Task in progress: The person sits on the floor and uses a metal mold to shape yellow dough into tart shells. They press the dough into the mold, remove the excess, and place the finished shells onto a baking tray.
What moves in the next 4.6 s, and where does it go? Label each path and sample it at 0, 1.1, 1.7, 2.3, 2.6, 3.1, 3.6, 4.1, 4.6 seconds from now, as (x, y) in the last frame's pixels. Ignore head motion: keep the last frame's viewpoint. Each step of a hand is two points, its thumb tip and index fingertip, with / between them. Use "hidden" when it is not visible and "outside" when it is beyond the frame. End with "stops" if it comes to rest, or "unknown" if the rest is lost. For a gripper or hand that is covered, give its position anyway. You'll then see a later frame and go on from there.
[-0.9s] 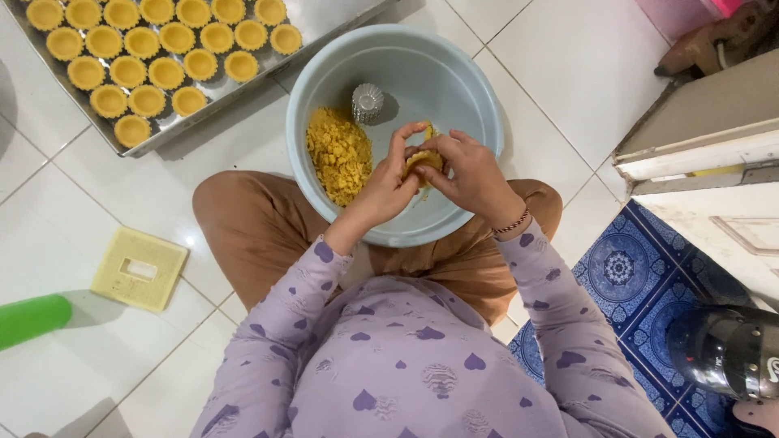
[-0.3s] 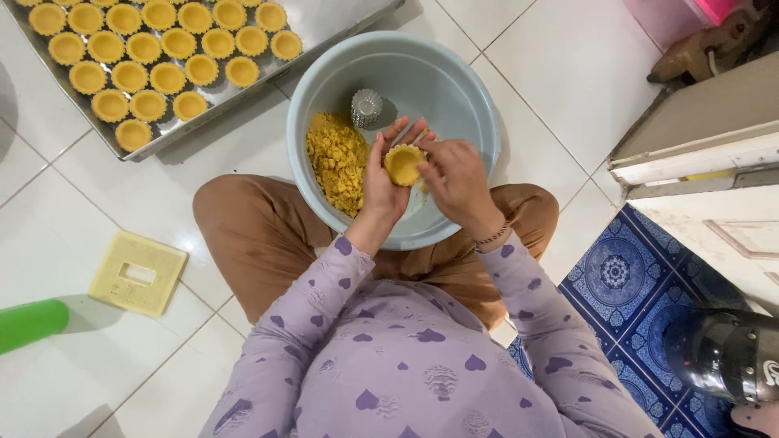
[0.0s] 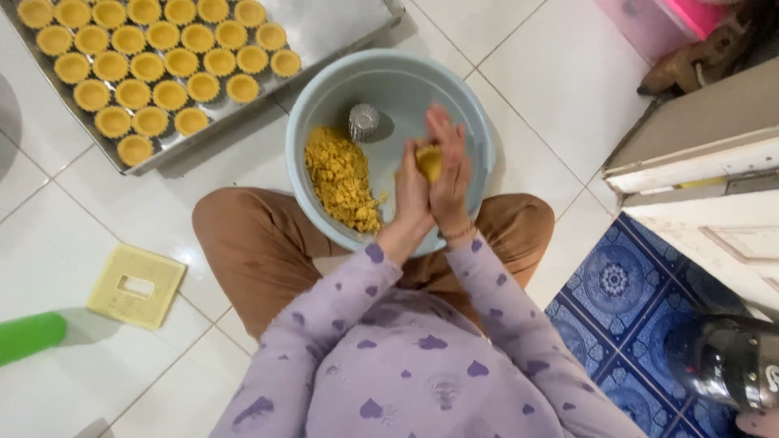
left hand: (412, 143)/(433, 143) (377, 131)/(412, 106) (420, 178)/(424, 115) (424, 168)/(416, 113) (420, 169)/(417, 117) (395, 136)/(427, 122) (383, 124)/(422, 107) (422, 174)/(417, 126) (416, 172)/(417, 128)
right hand: (452, 147)/(427, 110) (463, 133)/(437, 97) (422, 166)/(416, 149) (429, 156)/(428, 144) (424, 161)/(419, 143) (486, 136)/(468, 94) (417, 154)/(422, 124) (427, 168)/(418, 150) (426, 168)/(423, 153)

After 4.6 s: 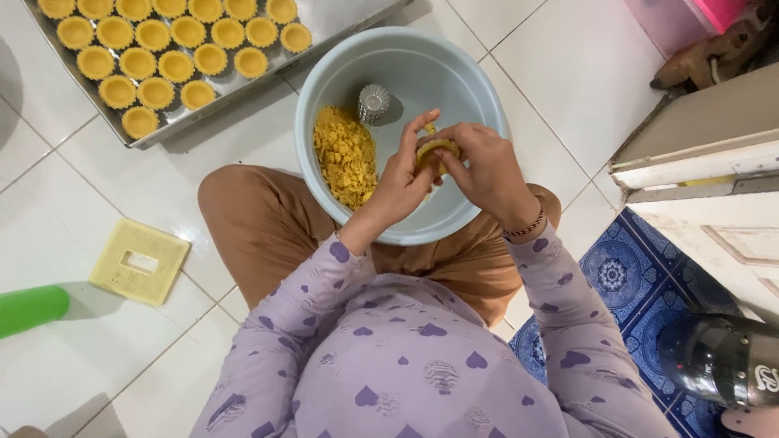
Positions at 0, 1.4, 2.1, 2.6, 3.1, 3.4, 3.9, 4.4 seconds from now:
fluted tart mold lined with yellow dough: (437, 152) (430, 143) (406, 131) (390, 32) hidden hidden hidden hidden
empty fluted metal tart mold: (374, 101) (374, 101) (374, 101) (374, 101) (374, 101) (374, 101) (378, 82) (381, 80)
left hand: (430, 156)/(434, 111) (427, 135)/(444, 134) (347, 125)/(401, 96) (293, 145)/(340, 142) (340, 152)/(388, 169) (321, 123)/(354, 133) (382, 117)/(393, 90) (382, 121)/(385, 91)
right hand: (440, 152)/(438, 137) (443, 134)/(425, 100) (392, 151)/(427, 79) (364, 40)/(386, 38) outside (446, 110)/(441, 121) (366, 214)/(370, 164) (412, 161)/(407, 163)

